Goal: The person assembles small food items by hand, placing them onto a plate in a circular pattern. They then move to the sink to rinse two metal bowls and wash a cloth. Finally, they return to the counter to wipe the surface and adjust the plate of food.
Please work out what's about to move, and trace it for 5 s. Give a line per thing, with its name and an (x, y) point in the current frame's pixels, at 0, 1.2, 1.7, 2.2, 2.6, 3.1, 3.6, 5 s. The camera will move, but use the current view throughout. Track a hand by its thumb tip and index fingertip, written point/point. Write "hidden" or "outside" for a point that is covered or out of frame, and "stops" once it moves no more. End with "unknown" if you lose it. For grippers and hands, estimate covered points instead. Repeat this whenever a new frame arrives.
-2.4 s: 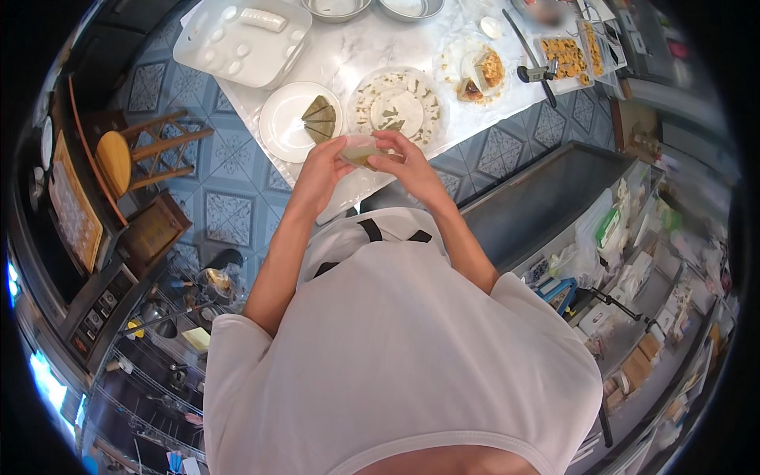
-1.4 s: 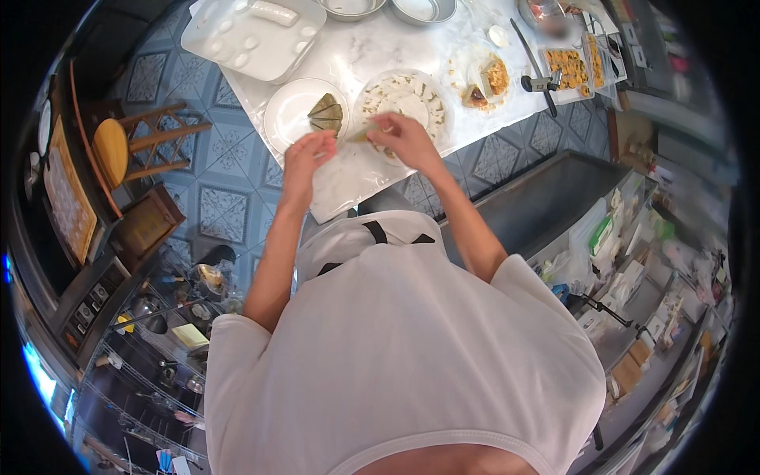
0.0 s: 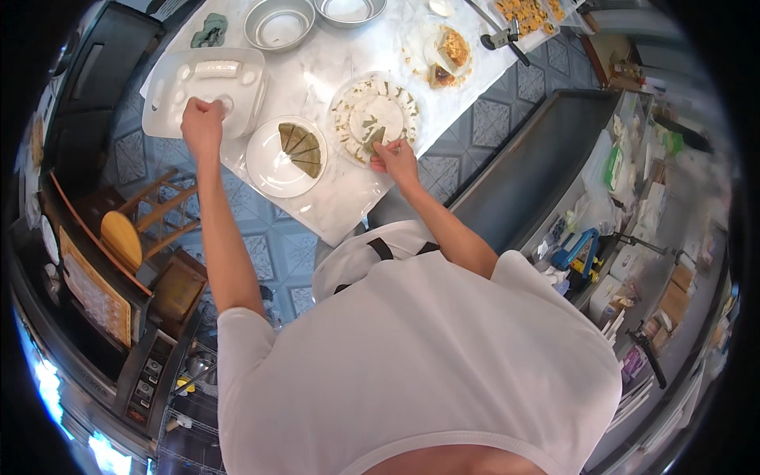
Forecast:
green cake slice: (375, 140) (382, 147) (387, 145) (388, 143) (390, 141) (376, 147) (365, 151) (370, 170)
translucent paper liner: hidden (357, 145) (370, 144) (370, 140) (370, 139) (362, 155) (358, 158) (362, 165)
left hand: (216, 103)/(208, 113) (351, 145)/(360, 150) (367, 146)/(375, 150) (368, 143)/(376, 145) (366, 141)/(372, 144) (356, 146)/(361, 141) (346, 147)/(365, 148) (346, 157)/(366, 155)
right hand: (374, 144)/(386, 148) (391, 152)/(381, 147) (397, 149)/(386, 143) (398, 147)/(391, 138) (398, 144)/(394, 136) (384, 155)/(375, 140) (375, 159)/(369, 143) (379, 175)/(378, 157)

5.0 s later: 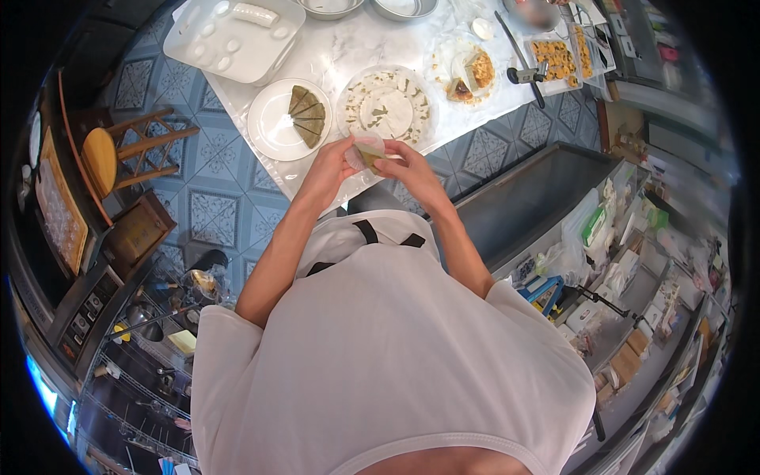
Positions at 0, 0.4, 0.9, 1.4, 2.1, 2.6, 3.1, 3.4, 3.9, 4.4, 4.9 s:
green cake slice: (369, 156) (367, 154) (366, 154) (366, 153) (356, 144) (271, 105) (282, 97) (278, 97) (279, 94) (289, 93) (289, 94)
translucent paper liner: (363, 148) (358, 149) (356, 148) (357, 149) (353, 142) (268, 101) hidden hidden hidden (280, 97) (284, 101)
left hand: (352, 135)/(371, 140) (345, 136)/(365, 140) (344, 134)/(363, 137) (344, 137)/(362, 137) (313, 134)/(336, 136) (265, 104)/(272, 99) (278, 100)/(268, 90) (283, 104)/(269, 91) (278, 102)/(269, 92) (280, 108)/(274, 94) (303, 139)/(298, 133)
right hand: (377, 162)/(380, 147) (376, 159)/(375, 152) (377, 159)/(375, 152) (376, 159)/(374, 147) (363, 146)/(366, 136) (277, 103)/(271, 90) (322, 91)/(321, 86) (322, 95)/(322, 89) (333, 97)/(333, 92) (321, 95)/(320, 86) (325, 105)/(327, 97)

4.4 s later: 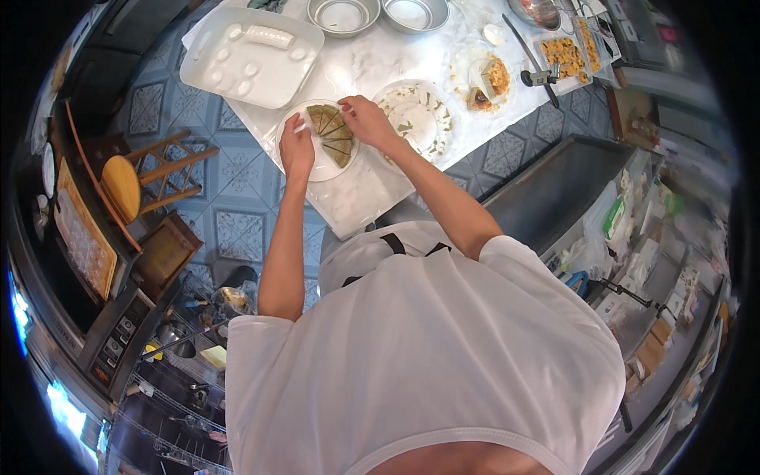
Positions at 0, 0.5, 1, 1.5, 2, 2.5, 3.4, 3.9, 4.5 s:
plastic wrap with green crumbs: (413, 119) (413, 119) (413, 119) (413, 119) (413, 119) (413, 119) (432, 147) (410, 156) hidden
left hand: (306, 128)/(298, 114) (332, 158)/(325, 151) (320, 140)/(309, 125) (316, 132)/(307, 118) (316, 143)/(309, 130) (374, 161)/(372, 163) (399, 155)/(401, 137) (404, 155)/(398, 150) (247, 324)/(248, 321)
right hand: (345, 113)/(343, 104) (351, 123)/(351, 114) (351, 130)/(353, 118) (339, 120)/(336, 107) (356, 108)/(350, 93) (445, 124)/(451, 118) (410, 116)/(408, 111) (432, 183)/(423, 165) (421, 178)/(416, 168)

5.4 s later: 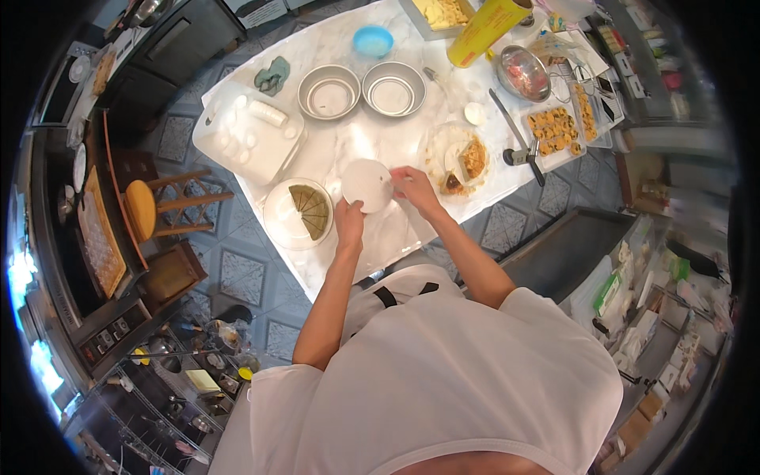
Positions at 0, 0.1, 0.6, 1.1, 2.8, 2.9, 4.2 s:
round white pan base: (367, 186) (357, 153) (329, 91) stops
plastic wrap with orange-topped cake on a base: (457, 160) (457, 160) (457, 160) (454, 160) (398, 182) stops
brown-topped cake slice: (455, 182) (455, 182) (455, 182) (455, 182) (455, 182) (455, 182) (395, 217)
left hand: (360, 201)/(358, 190) (354, 169)/(352, 156) (374, 166)/(374, 165) (417, 166)/(416, 172) (244, 129)/(244, 127) (243, 128)/(241, 127) (383, 233)/(385, 209)
right hand: (393, 178)/(391, 174) (386, 147)/(383, 143) (490, 153)/(491, 148) (483, 175)/(485, 180) (429, 224)/(431, 226) (421, 225)/(424, 228) (405, 220)/(408, 217)

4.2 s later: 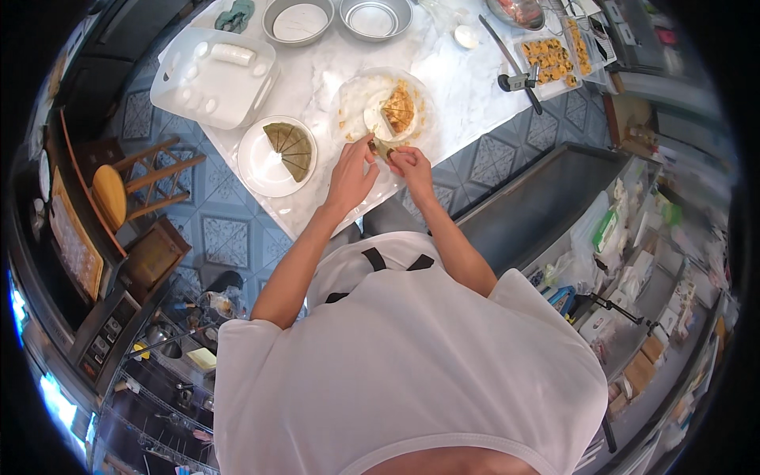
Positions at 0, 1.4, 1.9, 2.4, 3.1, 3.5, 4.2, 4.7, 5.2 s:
brown-topped cake slice: (384, 150) (340, 167) (346, 172) (346, 175) (340, 185) (331, 190) (278, 189) (286, 178) (285, 177)
translucent paper liner: hidden hidden (331, 175) (329, 173) (331, 182) (323, 185) (285, 194) (282, 173) (278, 174)
left hand: (373, 168)/(372, 141) (336, 185)/(338, 167) (318, 170)/(334, 164) (312, 171)/(330, 161) (311, 178)/(334, 169) (305, 184)/(320, 169) (274, 188)/(278, 181) (281, 183)/(274, 169) (200, 97)/(203, 91)
right hand: (394, 153)/(397, 150) (351, 170)/(330, 158) (358, 172)/(343, 159) (357, 176)/(350, 166) (353, 184)/(352, 167) (340, 188)/(337, 177) (286, 206)/(287, 186) (339, 196)/(337, 176) (391, 174)/(396, 163)

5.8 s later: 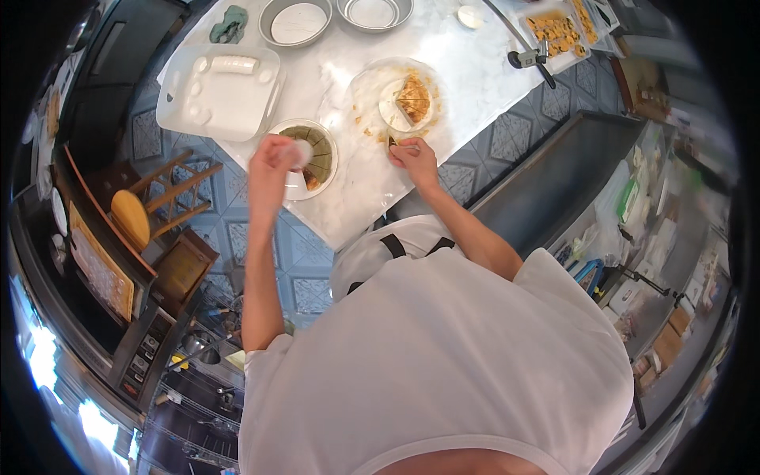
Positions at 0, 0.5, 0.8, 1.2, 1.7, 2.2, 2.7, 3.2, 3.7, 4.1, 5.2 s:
small brown-topped cake slice: (393, 145) (383, 161) (356, 171) (371, 176) (374, 182) (376, 180) (374, 179) (362, 181) (288, 182) (302, 182) hidden
translucent paper liner: (298, 154) (345, 170) (352, 174) (361, 181) (363, 181) (370, 176) (373, 167) hidden hidden hidden hidden
left hand: (293, 149)/(292, 144) (343, 167)/(345, 160) (358, 175)/(367, 171) (350, 169)/(366, 170) (352, 168)/(370, 170) (355, 167)/(373, 169) (354, 166)/(372, 160) (348, 174)/(354, 167) (294, 180)/(287, 176) (268, 139)/(261, 139) (321, 161)/(313, 162)
right hand: (392, 147)/(400, 145) (392, 169)/(388, 150) (367, 179)/(361, 160) (381, 183)/(376, 165) (385, 190)/(381, 176) (386, 185)/(388, 163) (383, 182)/(384, 160) (361, 190)/(356, 176) (375, 193)/(372, 179) (399, 180)/(398, 170) (409, 131)/(421, 123)

